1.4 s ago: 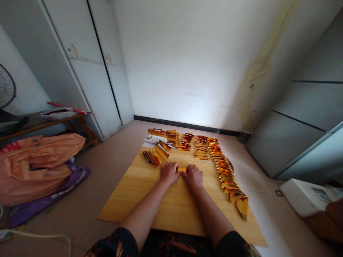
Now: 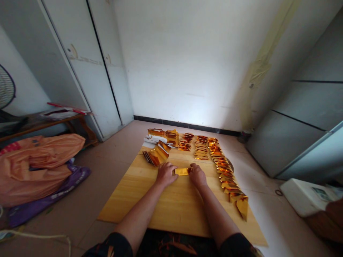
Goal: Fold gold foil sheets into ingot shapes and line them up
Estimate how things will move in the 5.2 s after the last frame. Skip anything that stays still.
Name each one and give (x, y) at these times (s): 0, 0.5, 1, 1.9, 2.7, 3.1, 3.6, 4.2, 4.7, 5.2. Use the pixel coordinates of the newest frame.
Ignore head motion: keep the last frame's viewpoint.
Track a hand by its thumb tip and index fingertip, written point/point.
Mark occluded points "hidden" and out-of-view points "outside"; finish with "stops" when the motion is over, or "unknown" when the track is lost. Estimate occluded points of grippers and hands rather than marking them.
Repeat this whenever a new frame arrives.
right hand: (191, 170)/(190, 167) (193, 174)/(189, 168) (192, 174)/(188, 174) (192, 172)/(191, 172) (194, 172)/(192, 172) (193, 172)/(192, 173) (190, 173)/(192, 173) (195, 173)/(193, 172) (195, 176)/(192, 177) (194, 179)/(193, 168)

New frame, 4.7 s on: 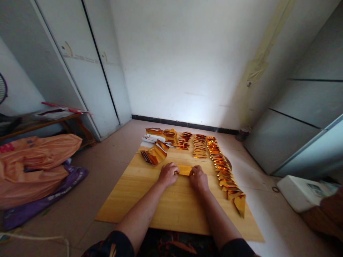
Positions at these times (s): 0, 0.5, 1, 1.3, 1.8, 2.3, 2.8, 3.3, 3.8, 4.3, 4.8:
gold foil sheet: (184, 170) (186, 172) (186, 173) (185, 173) (184, 176) (184, 176) (184, 175) (185, 175) (184, 175) (182, 178) (182, 177)
left hand: (175, 174)/(179, 174) (178, 175)/(178, 173) (177, 175)/(180, 167) (175, 176)/(178, 174) (173, 179)/(178, 178) (179, 176)/(179, 175) (182, 178)/(184, 181) (180, 179)/(184, 181) (178, 179)/(183, 180) (175, 178)/(181, 173) (179, 178)/(179, 181)
right hand: (194, 175)/(190, 175) (193, 178)/(192, 167) (189, 177)/(191, 176) (193, 178)/(191, 178) (195, 183)/(190, 183) (192, 178)/(191, 175) (188, 174)/(190, 169) (194, 175)/(191, 166) (191, 171)/(187, 162) (187, 178)/(184, 176) (187, 180)/(185, 178)

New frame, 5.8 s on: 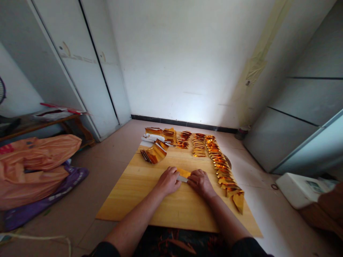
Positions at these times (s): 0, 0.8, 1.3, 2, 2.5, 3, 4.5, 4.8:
left hand: (179, 181)/(180, 177) (179, 181)/(181, 180) (181, 178)/(180, 178) (183, 179)/(180, 176) (182, 179)/(181, 176) (176, 174)/(177, 177) (176, 180)/(176, 182) (176, 180)/(177, 183)
right hand: (188, 180)/(187, 180) (189, 179)/(188, 181) (188, 177)/(188, 179) (188, 177)/(188, 178) (191, 176)/(187, 177) (181, 184)/(178, 183) (184, 181)/(181, 180) (182, 178)/(181, 181)

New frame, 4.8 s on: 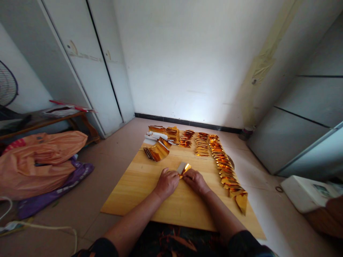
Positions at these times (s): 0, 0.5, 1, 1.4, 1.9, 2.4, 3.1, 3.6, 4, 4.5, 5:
left hand: (178, 179)/(179, 181) (175, 182)/(181, 182) (174, 183)/(182, 179) (175, 184)/(181, 181) (176, 183)/(180, 182) (177, 174)/(178, 176) (176, 175)/(177, 177) (177, 175)/(178, 177) (176, 177)/(180, 177) (178, 182)/(181, 179) (178, 184)/(184, 176)
right hand: (184, 177)/(183, 180) (183, 175)/(183, 177) (183, 174)/(183, 177) (184, 175)/(183, 176) (187, 175)/(184, 174) (184, 178)/(183, 179) (183, 180)/(183, 182) (186, 178)/(185, 180) (190, 174)/(188, 176) (187, 171)/(189, 174) (187, 172)/(188, 173)

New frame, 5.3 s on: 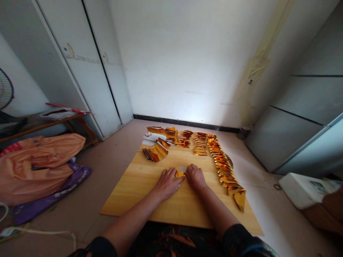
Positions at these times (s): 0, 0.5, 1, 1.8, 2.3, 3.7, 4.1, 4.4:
left hand: (179, 185)/(184, 177) (180, 185)/(184, 178) (177, 183)/(181, 178) (174, 179)/(178, 177) (175, 178)/(176, 176) (175, 179)/(175, 177) (174, 179)/(176, 176) (175, 180)/(177, 178)
right hand: (187, 171)/(187, 172) (190, 172)/(188, 172) (188, 174)/(184, 172) (179, 183)/(179, 184) (183, 183)/(180, 177) (179, 176)/(178, 177) stops

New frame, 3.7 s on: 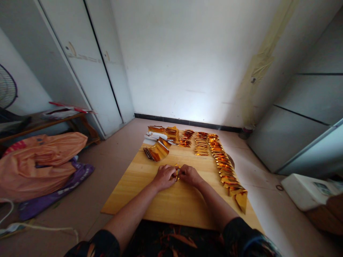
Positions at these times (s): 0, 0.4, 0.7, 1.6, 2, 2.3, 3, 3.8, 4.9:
left hand: (176, 179)/(176, 176) (175, 179)/(176, 176) (176, 179)/(178, 178) (175, 178)/(178, 177) (175, 179)/(180, 176) (171, 175)/(178, 174) (169, 178)/(178, 174) (170, 183)/(180, 178) (177, 174)/(180, 173)
right hand: (180, 176)/(178, 177) (181, 175)/(179, 176) (180, 175)/(180, 176) (179, 177)/(180, 175) (180, 181)/(180, 183) (181, 180)/(179, 183) (189, 184)/(186, 183) (181, 183)/(178, 180) (184, 174)/(186, 176)

